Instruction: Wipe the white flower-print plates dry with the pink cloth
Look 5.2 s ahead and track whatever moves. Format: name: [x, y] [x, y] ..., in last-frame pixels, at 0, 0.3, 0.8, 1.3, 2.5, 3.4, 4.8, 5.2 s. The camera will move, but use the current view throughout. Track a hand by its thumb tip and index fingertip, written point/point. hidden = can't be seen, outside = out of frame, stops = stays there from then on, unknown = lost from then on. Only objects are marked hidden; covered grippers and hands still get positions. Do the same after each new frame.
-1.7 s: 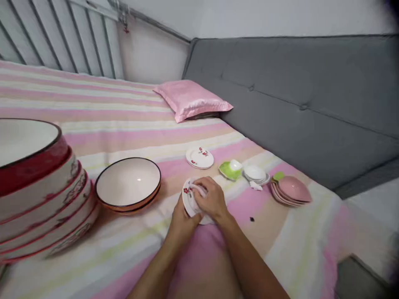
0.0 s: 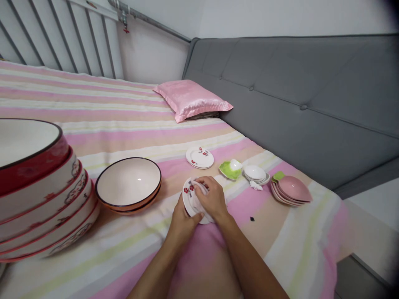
left hand: [205, 212]/[197, 190] [205, 212]/[196, 188] [205, 211]/[197, 190] [204, 211]/[195, 190] [197, 200]/[189, 186] stops
right hand: [198, 186]/[195, 183] [197, 185]/[193, 179] [192, 188]/[187, 180] [201, 185]/[198, 176] [191, 194]/[185, 183] [191, 194]/[184, 185] [197, 184]/[192, 175] [202, 183]/[200, 172]

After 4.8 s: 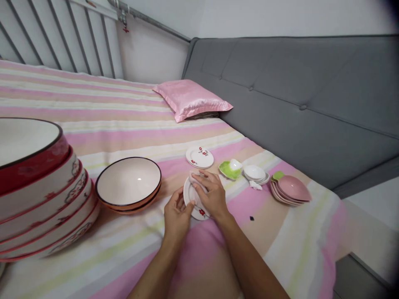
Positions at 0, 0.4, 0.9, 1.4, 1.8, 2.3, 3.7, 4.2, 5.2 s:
pink cloth: [198, 189] [203, 191] [210, 198] [207, 197] [205, 197] [199, 195] [193, 188] [203, 183] [196, 185]
left hand: [198, 199]/[190, 186] [197, 199]/[190, 186] [201, 205]/[195, 191] [196, 200]/[197, 191] [198, 200]/[196, 184] [198, 200]/[198, 188] [198, 200]/[198, 190] stops
right hand: [196, 184]/[192, 175] [201, 182]/[199, 171] [212, 178]/[211, 170] unknown

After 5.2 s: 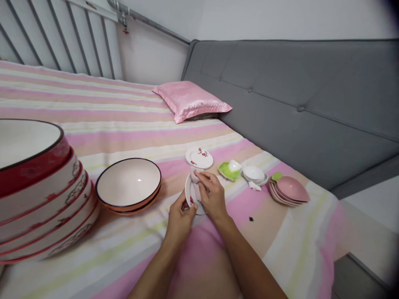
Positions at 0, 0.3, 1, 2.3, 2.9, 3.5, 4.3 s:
pink cloth: [196, 186] [203, 183] [193, 197] [211, 197] [208, 192] [201, 192] [208, 194]
left hand: [200, 204]/[201, 191] [200, 204]/[201, 190] [199, 204]/[198, 193] [206, 207]/[203, 196] [200, 202]/[190, 181] [201, 204]/[197, 183] [205, 208]/[197, 182]
right hand: [203, 184]/[195, 172] [206, 182]/[201, 169] [201, 198]/[190, 203] [212, 178]/[206, 176] [211, 180]/[209, 173] [203, 185]/[197, 175] [211, 181]/[206, 171]

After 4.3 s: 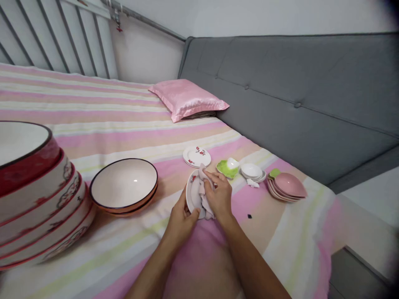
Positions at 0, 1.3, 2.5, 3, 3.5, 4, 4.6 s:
white flower-print plate: [199, 194] [198, 194] [191, 187] [197, 192] [192, 186] [192, 187] [198, 189]
pink cloth: [205, 193] [207, 193] [211, 207] [205, 202] [210, 213] [218, 182] [206, 174]
left hand: [202, 207]/[194, 181] [203, 207]/[194, 181] [201, 202]/[187, 180] [205, 209]/[196, 182] [198, 202]/[186, 180] [199, 203]/[186, 180] [205, 206]/[193, 177]
right hand: [208, 180]/[203, 170] [211, 179]/[208, 167] [209, 188]/[200, 189] [204, 188]/[192, 181] [204, 194]/[195, 198] [226, 174]/[219, 163] [209, 176]/[208, 161]

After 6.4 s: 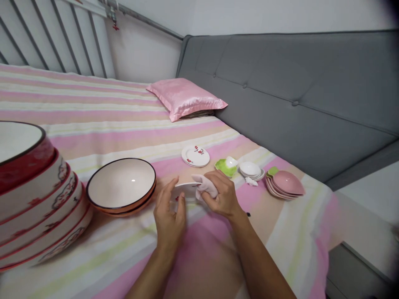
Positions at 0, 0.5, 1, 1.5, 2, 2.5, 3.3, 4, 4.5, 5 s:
pink cloth: [206, 188] [201, 183] [205, 181] [188, 183] [194, 181] [197, 181] [186, 181] [199, 188] stops
left hand: [183, 193]/[179, 178] [179, 192]/[181, 184] [183, 195]/[188, 186] [182, 194]/[185, 186] [177, 191]/[178, 184] [174, 190]/[173, 184] [183, 195]/[185, 189] [182, 193]/[183, 188] [179, 192]/[179, 188] [176, 191]/[174, 187]
right hand: [203, 189]/[201, 182] [204, 179]/[199, 172] [216, 176]/[206, 161] [192, 188]/[185, 178] [198, 182]/[193, 176] [200, 181]/[196, 174] [196, 194]/[178, 183] [203, 186]/[192, 178] [204, 182]/[198, 174] [201, 181]/[199, 173]

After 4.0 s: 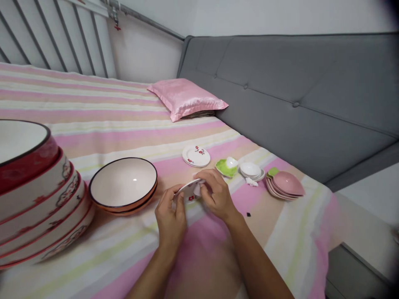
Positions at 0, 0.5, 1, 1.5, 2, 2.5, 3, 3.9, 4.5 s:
left hand: [183, 192]/[185, 188] [181, 191]/[180, 188] [178, 190]/[176, 186] [186, 194]/[183, 183] [185, 194]/[189, 188] [181, 193]/[183, 186] [177, 191]/[176, 185] [187, 195]/[191, 187] [181, 192]/[183, 185]
right hand: [204, 185]/[194, 178] [205, 182]/[199, 173] [203, 181]/[200, 173] [206, 187]/[195, 176] [204, 189]/[195, 183] [206, 185]/[199, 177] [203, 182]/[200, 175] [206, 191]/[194, 182] [205, 184]/[199, 175]

